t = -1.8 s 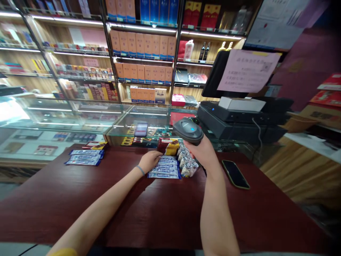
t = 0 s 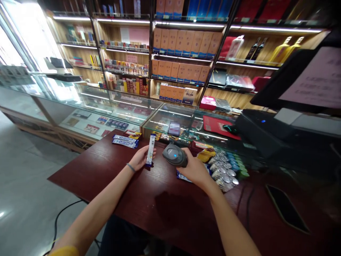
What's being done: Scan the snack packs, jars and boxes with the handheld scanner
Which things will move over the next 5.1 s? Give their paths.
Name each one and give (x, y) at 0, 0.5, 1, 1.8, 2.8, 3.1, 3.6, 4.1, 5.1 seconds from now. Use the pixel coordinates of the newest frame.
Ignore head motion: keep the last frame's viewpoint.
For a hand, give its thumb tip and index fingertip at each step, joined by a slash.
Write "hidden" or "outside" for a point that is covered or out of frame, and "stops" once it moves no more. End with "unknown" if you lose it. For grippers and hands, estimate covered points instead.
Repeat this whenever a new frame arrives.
dark gray handheld barcode scanner: (175, 155) (175, 154) (204, 144) (265, 144) (192, 146) (182, 151) (180, 152) (174, 154) (195, 144)
blue and white snack stick pack: (151, 150) (152, 150) (182, 148) (209, 167) hidden hidden hidden hidden hidden
blue and white snack stick pack: (124, 143) (124, 143) (124, 143) (124, 143) (124, 143) (125, 142) (126, 142) (139, 146) (148, 144)
left hand: (150, 146)/(153, 147) (152, 147)/(154, 147) (172, 151)/(172, 147) (197, 173)/(203, 173) (133, 145)/(137, 140) (128, 144)/(129, 136) (127, 144)/(130, 142) (143, 145)/(143, 145) (150, 144)/(151, 139)
right hand: (178, 166)/(179, 152) (179, 166)/(179, 155) (202, 154)/(205, 143) (252, 154)/(255, 146) (189, 156)/(190, 147) (180, 160)/(181, 152) (178, 161)/(179, 152) (174, 164)/(176, 152) (194, 156)/(196, 144)

